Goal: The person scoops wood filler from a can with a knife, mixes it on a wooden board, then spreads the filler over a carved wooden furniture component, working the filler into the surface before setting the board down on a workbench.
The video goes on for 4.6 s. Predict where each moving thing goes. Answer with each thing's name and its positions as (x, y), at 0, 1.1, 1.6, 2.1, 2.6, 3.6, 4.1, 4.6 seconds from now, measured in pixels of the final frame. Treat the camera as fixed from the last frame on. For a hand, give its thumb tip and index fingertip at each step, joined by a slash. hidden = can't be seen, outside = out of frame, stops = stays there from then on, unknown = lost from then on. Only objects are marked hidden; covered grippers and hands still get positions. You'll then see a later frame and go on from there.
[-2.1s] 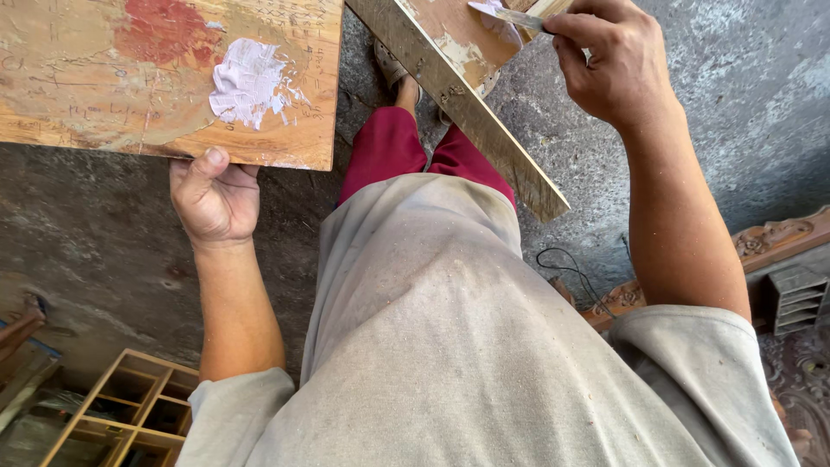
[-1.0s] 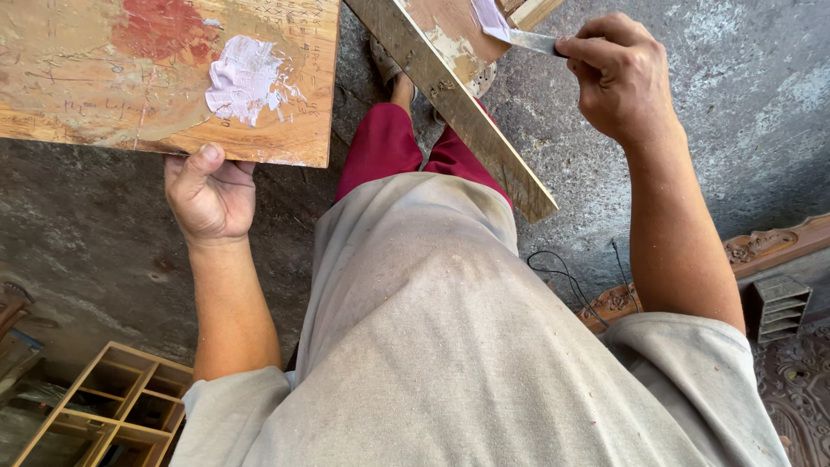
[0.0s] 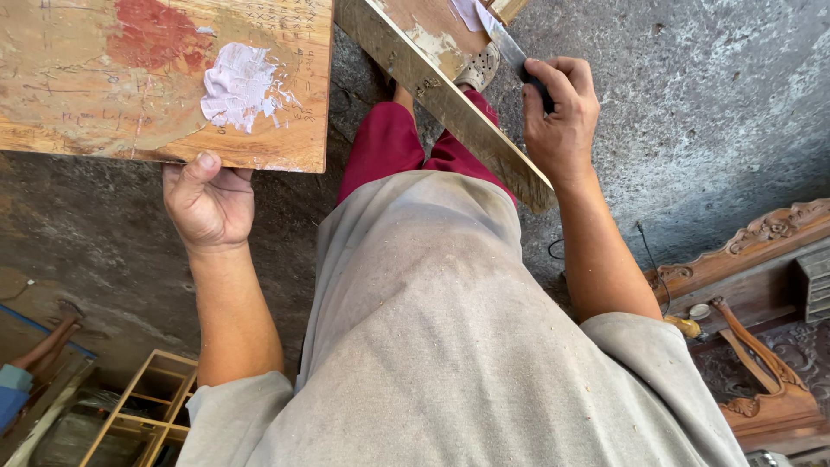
wooden mixing board: (156, 75) (154, 85) (144, 84) (142, 85) (137, 83) (132, 82) (135, 86) (143, 105)
black-handled knife: (516, 60) (499, 86) (489, 77) (480, 78) (470, 84) (483, 87) (494, 73) (495, 51)
left hand: (212, 156)/(193, 107) (204, 160)/(182, 108) (196, 160)/(175, 108) (193, 157)/(169, 105) (188, 158)/(162, 103) (186, 164)/(165, 114) (195, 163)/(177, 113) (200, 166)/(178, 120)
right hand: (528, 90)/(530, 69) (507, 113)/(510, 90) (504, 110)/(502, 82) (495, 108)/(491, 84) (493, 111)/(487, 87) (503, 112)/(495, 87) (517, 95)/(504, 75) (515, 75)/(505, 44)

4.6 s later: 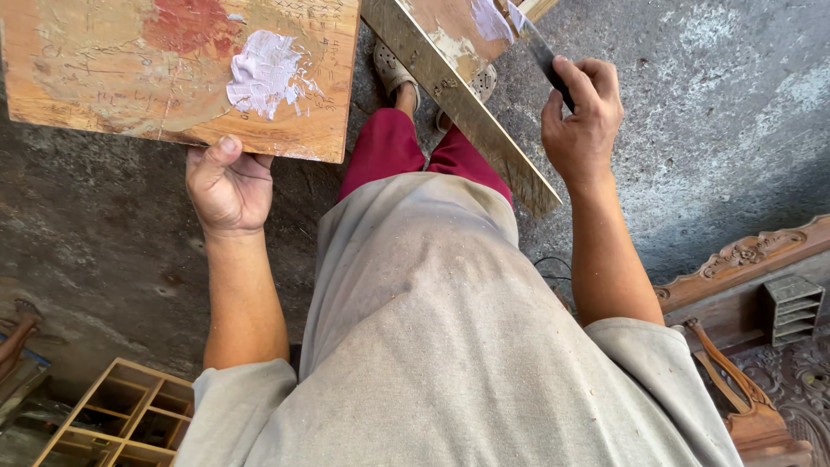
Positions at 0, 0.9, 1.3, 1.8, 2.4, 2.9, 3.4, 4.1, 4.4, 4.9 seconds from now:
wooden mixing board: (180, 65) (182, 82) (181, 84) (176, 91) (172, 90) (174, 97) (178, 96) (197, 48) (236, 86) outside
black-handled knife: (543, 57) (545, 57) (545, 73) (552, 83) (543, 74) (533, 53) (561, 46) (594, 151) (570, 168) (572, 105)
left hand: (232, 137)/(212, 86) (227, 137)/(209, 86) (224, 149)/(208, 99) (218, 153)/(205, 105) (217, 156)/(200, 106) (217, 156)/(199, 108) (221, 158)/(206, 113) (261, 127)/(257, 81) (294, 164)/(290, 117) (257, 39)/outside
right hand: (558, 83)/(556, 51) (564, 83)/(558, 59) (566, 97)/(561, 74) (565, 111)/(563, 89) (558, 107)/(560, 79) (562, 88)/(550, 63) (590, 78)/(575, 51) (602, 158)/(604, 135) (584, 183)/(588, 163) (571, 141)/(579, 124)

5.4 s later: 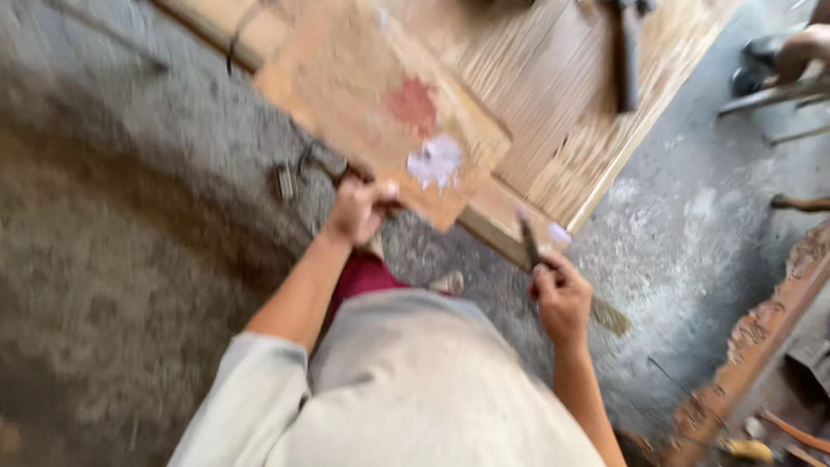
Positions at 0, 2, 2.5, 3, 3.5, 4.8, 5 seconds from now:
wooden mixing board: (383, 104) (441, 146) (451, 154) (491, 184) (578, 242) outside outside
black-handled knife: (530, 245) (542, 200) (529, 246) (564, 284) (632, 352) outside outside
left hand: (394, 186)/(405, 160) (447, 197)/(445, 193) (449, 206)/(452, 184) (477, 235)/(478, 214) (552, 299)/(558, 270) (824, 429)/(825, 419) (829, 443)/outside
right hand: (539, 265)/(536, 252) (532, 201)/(531, 188) (532, 259)/(537, 245) (565, 302)/(571, 283) (636, 376)/(642, 363) outside outside

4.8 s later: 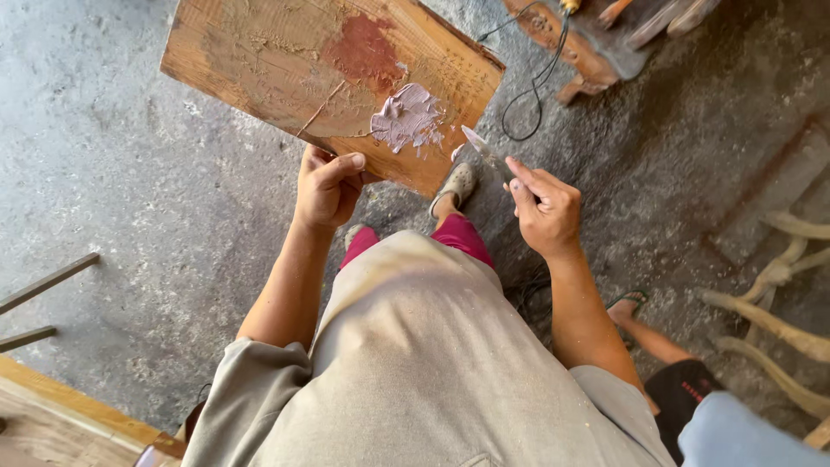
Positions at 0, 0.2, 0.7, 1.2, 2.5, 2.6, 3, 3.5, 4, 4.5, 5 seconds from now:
wooden mixing board: (337, 71) (391, 17) outside outside (121, 372) (115, 378) (55, 426) outside outside outside outside
black-handled knife: (497, 162) (532, 138) outside outside (129, 264) (135, 275) (51, 315) outside outside outside outside
left hand: (359, 160)/(362, 125) (408, 110)/(397, 76) (458, 19)/outside outside (172, 322)/(159, 323) (154, 331)/(145, 332) (82, 379)/(80, 381) (16, 398)/(19, 405) (16, 443)/(18, 438) outside outside
right hand: (518, 185)/(510, 165) (557, 148)/(547, 126) outside outside (129, 242)/(123, 256) (126, 253)/(125, 264) (36, 295)/(43, 306) outside outside outside outside

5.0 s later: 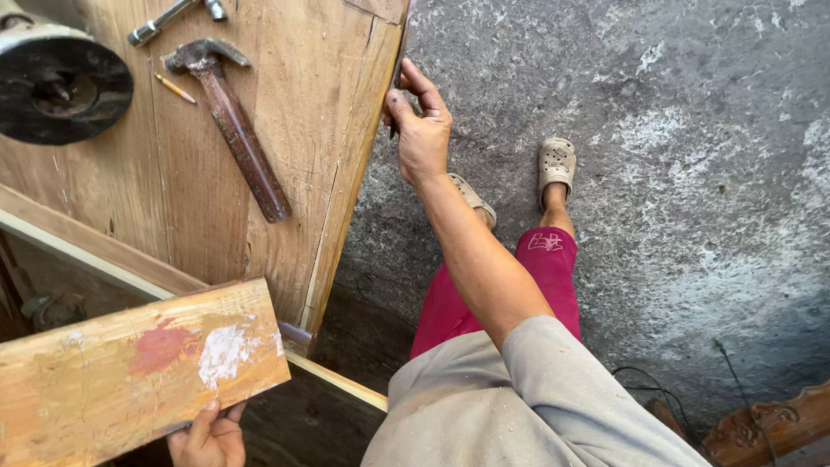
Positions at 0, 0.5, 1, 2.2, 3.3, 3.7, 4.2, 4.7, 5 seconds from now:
black-handled knife: (398, 67) (412, 68) (406, 58) (410, 44) (406, 57) (413, 57) (410, 58) (419, 57) (406, 62)
right hand: (394, 82)/(408, 45) (406, 74)/(408, 37) (399, 67)/(399, 32) (397, 73)/(407, 27) (388, 73)/(404, 23) (403, 74)/(409, 27) (415, 67)/(408, 38) (403, 66)/(421, 19) (391, 79)/(402, 33)

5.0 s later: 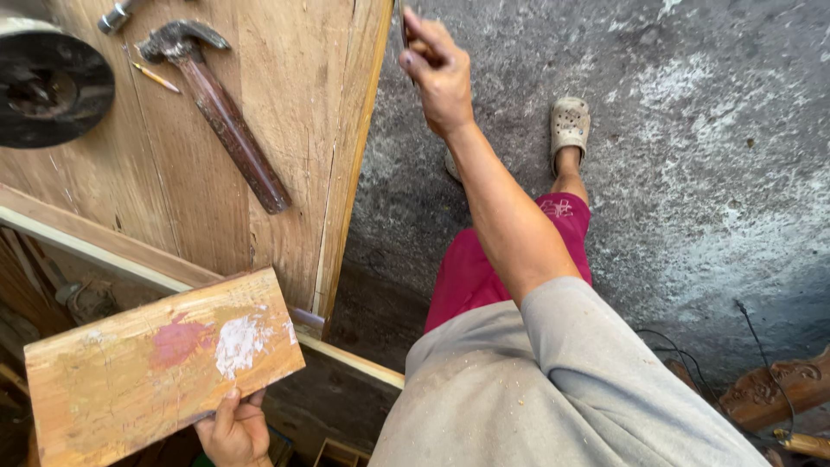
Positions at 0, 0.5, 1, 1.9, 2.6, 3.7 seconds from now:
wooden mixing board: (162, 367) (165, 367) (178, 343) (249, 291) outside hidden
black-handled knife: (403, 21) (407, 5) (534, 76) (479, 292) outside outside
left hand: (235, 389)/(193, 363) (239, 387)/(202, 362) (244, 376)/(220, 351) (302, 362)/(299, 307) (721, 465)/(775, 420) unknown
right hand: (389, 42)/outside (384, 17)/outside (522, 90)/(524, 49) (517, 329)/(499, 302) outside outside

